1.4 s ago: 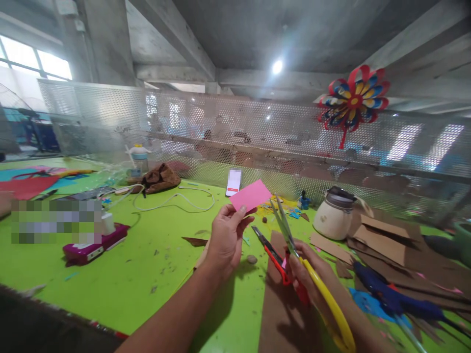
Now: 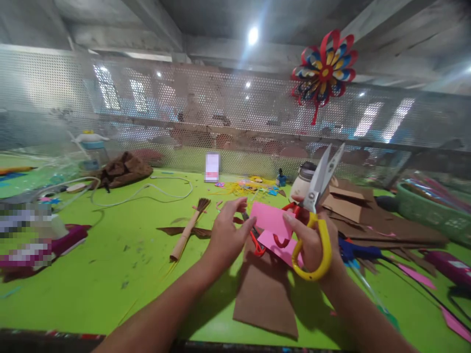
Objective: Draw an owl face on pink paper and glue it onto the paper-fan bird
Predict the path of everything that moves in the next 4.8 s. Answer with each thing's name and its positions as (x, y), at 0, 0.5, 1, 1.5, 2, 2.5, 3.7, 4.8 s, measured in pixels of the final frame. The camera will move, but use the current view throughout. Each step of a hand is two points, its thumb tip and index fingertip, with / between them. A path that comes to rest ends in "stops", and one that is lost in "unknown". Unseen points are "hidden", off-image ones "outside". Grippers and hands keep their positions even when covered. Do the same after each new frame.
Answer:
large scissors with red and yellow handles: (309, 218) (297, 223) (300, 218) (290, 223) (289, 222) (287, 223) (291, 222) hidden
small pink paper piece: (269, 219) (265, 226) (265, 230) (264, 233) (264, 233) (262, 232) (264, 224) (216, 186)
left hand: (259, 221)/(253, 203) (277, 234)/(275, 218) unknown
right hand: (286, 214)/(295, 194) (275, 221)/(279, 205) (281, 213)/(284, 200) (274, 218)/(269, 211) (270, 226)/(272, 213) (269, 233)/(268, 215) (270, 222)/(273, 209) unknown

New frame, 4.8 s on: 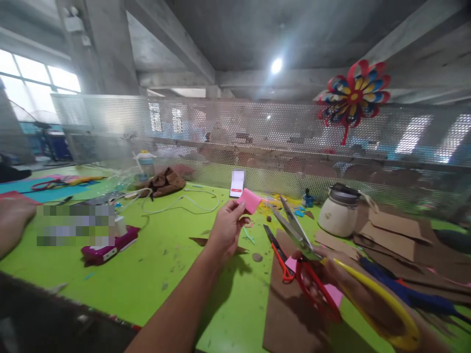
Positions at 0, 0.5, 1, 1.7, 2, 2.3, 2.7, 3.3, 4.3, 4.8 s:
large scissors with red and yellow handles: hidden hidden (317, 267) (318, 271) (316, 269) (317, 267) (320, 252) (319, 244) (331, 245) (294, 308)
small pink paper piece: (249, 201) (263, 211) (266, 211) (264, 211) (272, 217) (271, 218) (277, 223) (289, 250) (274, 236) (259, 219)
left hand: (251, 203)/(247, 206) (265, 210)/(261, 214) (266, 211)/(263, 215) (263, 211)/(260, 214) (271, 218)/(269, 219) (272, 218)/(268, 221) (278, 223)/(272, 229) (295, 249)/(281, 252) (276, 224)/(278, 225) (263, 212)/(263, 215)

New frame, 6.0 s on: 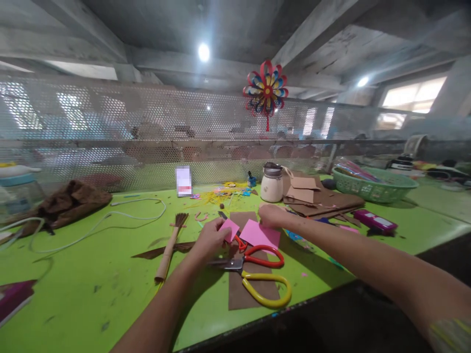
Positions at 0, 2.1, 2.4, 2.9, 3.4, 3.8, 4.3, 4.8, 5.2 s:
large scissors with red and yellow handles: (249, 270) (249, 270) (251, 273) (249, 275) (268, 238) (247, 227) (245, 236) stops
small pink paper piece: (229, 230) (233, 233) (225, 223) (214, 215) (183, 201) (209, 211) (217, 216) stops
larger pink paper sheet: (260, 235) (246, 203) stops
left hand: (233, 226)/(232, 227) (237, 229)/(235, 234) (226, 219)/(227, 221) (215, 210)/(216, 209) (194, 201)/(187, 200) (218, 206)/(218, 210) (227, 209)/(228, 210) stops
right hand: (260, 224)/(261, 218) (248, 204)/(250, 199) (252, 245)/(253, 244) (266, 293)/(243, 272) (268, 254)/(254, 232) (230, 221)/(231, 224) (237, 238)/(231, 231) stops

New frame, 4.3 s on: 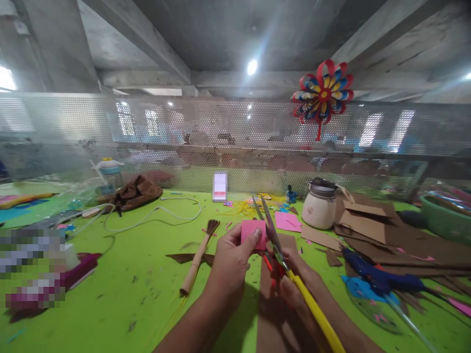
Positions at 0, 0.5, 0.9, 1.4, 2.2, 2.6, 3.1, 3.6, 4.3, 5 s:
large scissors with red and yellow handles: (288, 273) (287, 274) (288, 274) (289, 273) (305, 261) (310, 268) (313, 262) (293, 272) stops
small pink paper piece: (253, 234) (254, 238) (254, 239) (253, 239) (262, 243) (281, 277) (278, 255) (253, 226) (254, 228) (255, 229)
left hand: (266, 230)/(267, 231) (267, 233)/(268, 231) (265, 234)/(268, 234) (266, 234)/(268, 233) (279, 245)/(270, 247) (307, 298)/(301, 292) (291, 257)/(284, 262) (260, 227)/(260, 228) (263, 231)/(263, 230) (264, 230)/(266, 230)
right hand: (278, 275)/(267, 256) (274, 277)/(268, 258) (277, 278)/(268, 258) (277, 280)/(267, 257) (286, 253)/(284, 241) (286, 268)/(285, 242) (288, 256)/(292, 235) (277, 267)/(270, 256) (274, 271)/(268, 259) (273, 270)/(268, 259)

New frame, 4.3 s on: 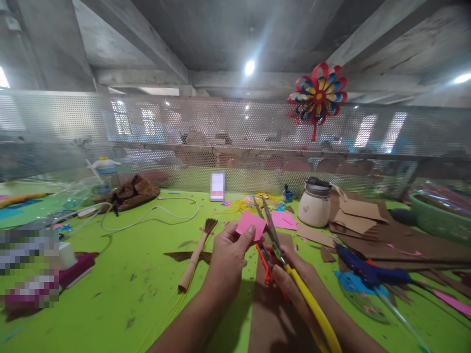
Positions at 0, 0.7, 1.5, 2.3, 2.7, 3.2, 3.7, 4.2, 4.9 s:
large scissors with red and yellow handles: (286, 269) (285, 269) (285, 269) (287, 270) (292, 264) (316, 257) (312, 259) (288, 268) (289, 269)
small pink paper piece: (251, 226) (252, 226) (252, 227) (251, 226) (252, 227) (281, 253) (276, 244) (254, 223) (256, 234)
left hand: (259, 228)/(259, 228) (260, 227)/(262, 227) (260, 227)/(261, 226) (258, 227)/(259, 229) (262, 228)/(262, 231) (292, 262)/(293, 257) (284, 252)/(284, 253) (259, 229)/(258, 232) (258, 242)/(265, 232)
right hand: (270, 266)/(264, 255) (269, 265)/(264, 256) (269, 263)/(264, 258) (271, 259)/(266, 262) (279, 249)/(270, 249) (293, 244)/(290, 234) (289, 246)/(287, 237) (272, 260)/(264, 250) (273, 265)/(266, 258)

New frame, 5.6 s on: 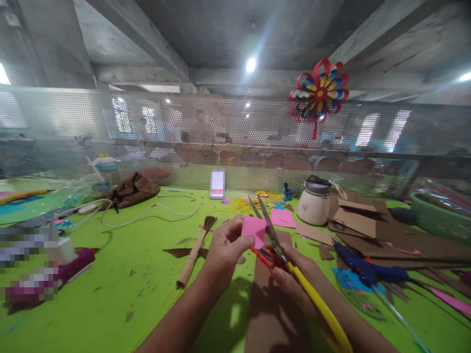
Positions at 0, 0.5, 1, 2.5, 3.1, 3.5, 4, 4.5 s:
large scissors with red and yellow handles: (287, 266) (287, 267) (287, 267) (307, 258) (302, 254) (286, 266) stops
small pink paper piece: (254, 231) (253, 231) (253, 232) (280, 261) (273, 241) (253, 222) (255, 226) (255, 226)
left hand: (254, 240)/(261, 234) (253, 240)/(262, 232) (254, 240)/(259, 235) (281, 271)/(274, 262) (278, 246)/(275, 250) (256, 224)/(256, 225) (260, 227)/(262, 225) (259, 227)/(261, 225)
right hand: (271, 268)/(264, 253) (271, 268)/(264, 259) (271, 269)/(263, 254) (285, 254)/(283, 236) (282, 248)/(281, 232) (268, 261)/(263, 253) (270, 259)/(263, 251) (270, 260)/(263, 249)

